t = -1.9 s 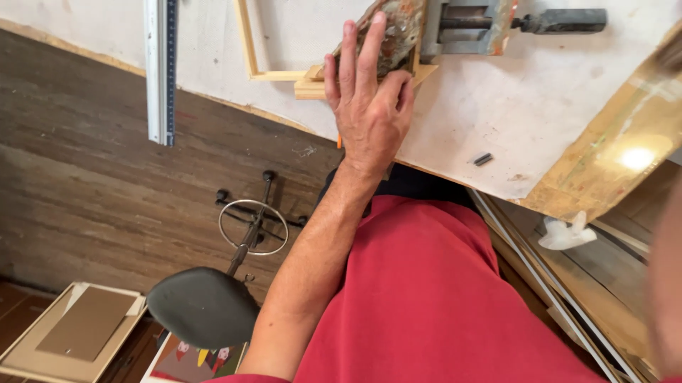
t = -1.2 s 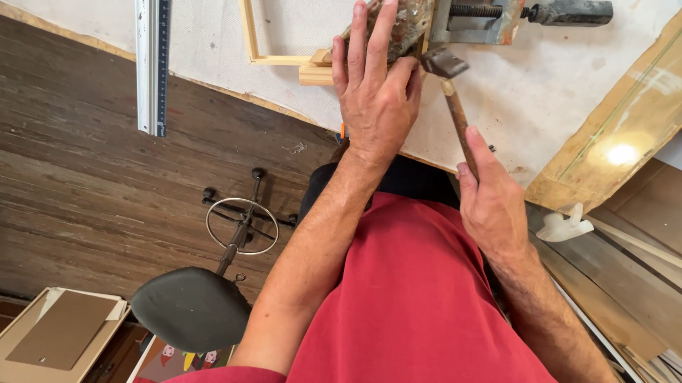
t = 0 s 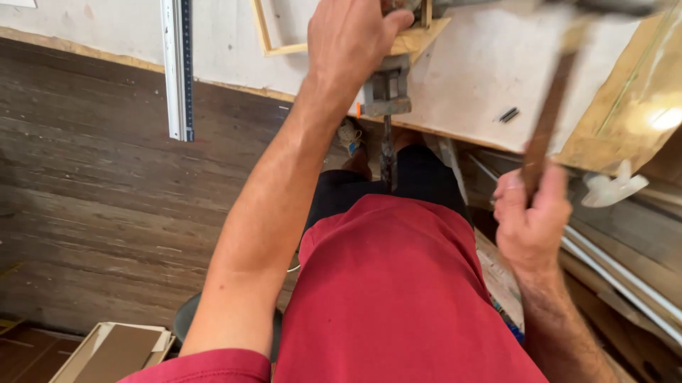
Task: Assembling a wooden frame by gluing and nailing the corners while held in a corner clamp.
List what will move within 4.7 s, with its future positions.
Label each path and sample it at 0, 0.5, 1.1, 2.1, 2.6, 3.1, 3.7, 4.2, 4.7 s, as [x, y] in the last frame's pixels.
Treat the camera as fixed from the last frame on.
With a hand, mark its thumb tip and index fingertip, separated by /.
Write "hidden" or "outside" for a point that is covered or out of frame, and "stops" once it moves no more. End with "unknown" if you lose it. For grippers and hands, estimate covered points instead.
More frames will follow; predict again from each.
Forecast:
hammer with wooden handle: [556, 90] [481, 107] [468, 88] [503, 82] [572, 27] outside outside hidden hidden
light wooden picture frame: [272, 48] [272, 48] [272, 48] [272, 48] [272, 48] [272, 48] [409, 13] [409, 21] [407, 0]
grey metal corner clamp: [389, 83] [389, 83] [389, 83] [389, 83] [389, 83] [433, 24] [405, 122] [400, 113] [406, 99]
paint-stained triangular block: [400, 6] [408, 9] outside outside outside outside [417, 86] [413, 76] [420, 41]
short mitred wood offcut: [403, 45] [403, 45] [403, 45] [403, 45] [403, 45] [403, 45] [360, 87] [355, 80] [356, 46]
thin triangular wood shim: [428, 34] [428, 34] [428, 34] [428, 34] [428, 34] [428, 34] [405, 129] [398, 125] [401, 98]
left hand: [408, 15]/outside [411, 12]/outside [413, 14]/outside [409, 14]/outside [408, 14]/outside [387, 159]/[377, 149] [301, 184]/[296, 171] [301, 167]/[304, 154] [314, 170]/[318, 154]
right hand: [516, 176]/[525, 152] [474, 188]/[492, 157] [471, 171]/[484, 136] [486, 172]/[511, 149] [545, 101]/[573, 61] outside [476, 183]/[494, 160] [463, 169]/[475, 178] [469, 148]/[508, 143]

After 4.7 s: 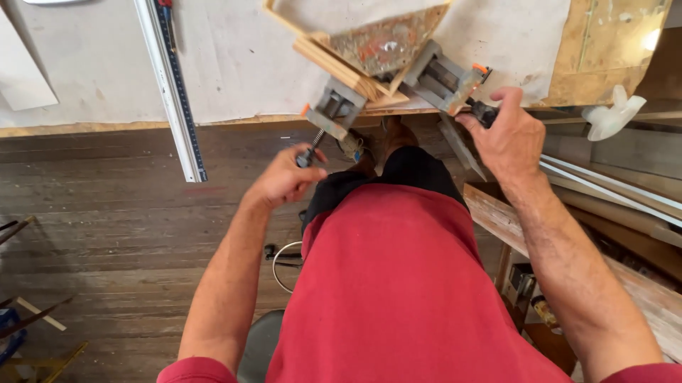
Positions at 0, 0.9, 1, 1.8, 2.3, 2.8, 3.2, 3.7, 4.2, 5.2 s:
light wooden picture frame: [357, 27] [357, 27] [357, 27] [357, 27] [357, 27] [357, 27] [357, 27] [356, 2] outside [318, 47]
grey metal corner clamp: [389, 90] [386, 76] [386, 76] [384, 68] [379, 68] [369, 77] [378, 47] stops
paint-stained triangular block: [388, 47] [388, 47] [388, 47] [388, 47] [388, 47] [377, 24] outside outside stops
short mitred wood offcut: [335, 68] [335, 68] [335, 68] [335, 68] [335, 68] [335, 68] [335, 68] [304, 60] [244, 54] [242, 65]
left hand: [322, 178]/[322, 162] [301, 171]/[285, 160] [294, 170]/[283, 158] [277, 131]/[255, 121] [358, 96]/[321, 63] [358, 97]/[319, 63] [353, 52]/[327, 29] [288, 41]/[259, 14] [226, 44]/[205, 22] [267, 101]/[256, 87]
right hand: [460, 117]/[496, 101] [497, 114]/[500, 108] [501, 118]/[497, 113] [454, 112]/[502, 76] [400, 79]/[437, 34] [382, 63]/outside outside outside outside [435, 67]/[440, 50]

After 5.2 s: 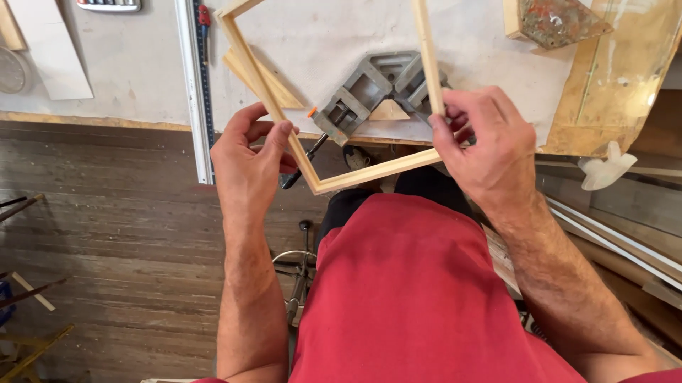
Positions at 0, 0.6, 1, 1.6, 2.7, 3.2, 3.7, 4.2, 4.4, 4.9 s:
light wooden picture frame: [336, 80] [238, 105] [245, 126] [255, 120] hidden hidden [330, 57] stops
grey metal corner clamp: [386, 85] [378, 79] [351, 90] [356, 89] [383, 75] [385, 68] [385, 65] [377, 71] [371, 71] [376, 26]
short mitred wood offcut: [264, 81] [264, 81] [264, 81] [264, 81] [264, 81] [264, 81] [264, 81] [265, 82] [264, 83] [130, 22]
thin triangular wood shim: [389, 111] [382, 107] [376, 95] [379, 92] [414, 73] stops
left hand: [285, 123]/[276, 109] [218, 160]/[220, 148] [227, 170]/[226, 157] [233, 166]/[232, 151] unknown
right hand: [438, 111]/[444, 98] [397, 101]/[416, 54] [391, 56]/[346, 32] [397, 76]/[395, 71] [399, 177]/[399, 191] [392, 177]/[390, 188] [393, 177]/[396, 191] [392, 173]/[389, 185] [387, 172]/[385, 184] [427, 163]/[431, 164]

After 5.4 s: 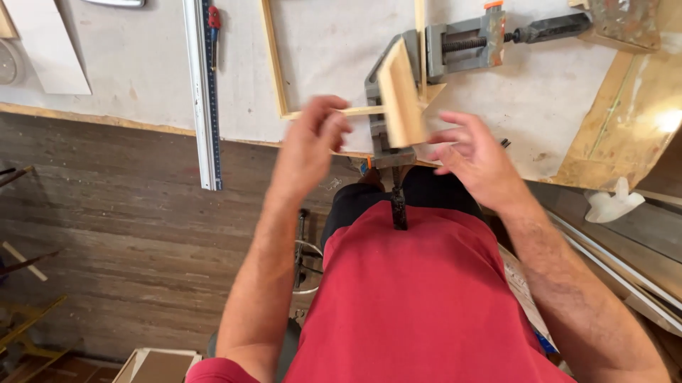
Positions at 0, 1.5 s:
short mitred wood offcut: [401, 94] [423, 120]
left hand: [342, 118]/[350, 105] [323, 108]/[335, 105]
right hand: [436, 149]/[441, 120] [442, 128]/[451, 110]

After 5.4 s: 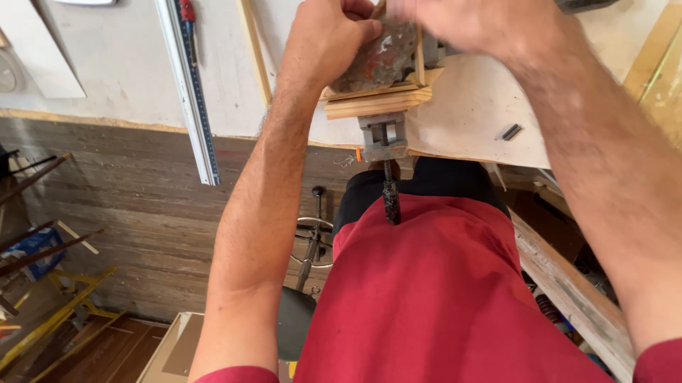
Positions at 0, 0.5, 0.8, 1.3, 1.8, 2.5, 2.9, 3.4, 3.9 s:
light wooden picture frame: [314, 53] [310, 62] [312, 69] stops
grey metal corner clamp: [386, 128] [386, 128] [386, 128] [386, 128] [386, 128] [412, 185] [396, 178] [389, 147] [399, 135]
paint-stained triangular block: [382, 55] [380, 61] [379, 65] [377, 72] [377, 72] [397, 76] [401, 57] [400, 46] [401, 47]
short mitred wood offcut: [378, 103] [378, 103] [378, 103] [378, 103] [390, 101] [419, 101] stops
left hand: [374, 24]/[371, 13] [284, 101]/[302, 93] [290, 105]/[309, 98] [323, 117]/[308, 59] [350, 149]/[335, 131] [417, 77]/[388, 72] [424, 73]/[389, 33] [427, 75]/[377, 55] [426, 77]/[375, 45]

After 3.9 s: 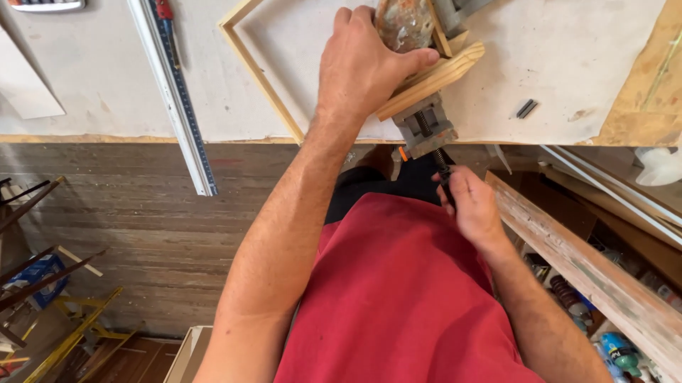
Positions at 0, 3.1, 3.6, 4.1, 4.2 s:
grey metal corner clamp: [423, 119] [432, 39] [445, 15] [453, 26] [453, 26]
paint-stained triangular block: [405, 27] hidden [394, 58] [406, 53] [408, 32]
right hand: [455, 172]/[437, 181] outside outside outside [606, 30]/[580, 58]

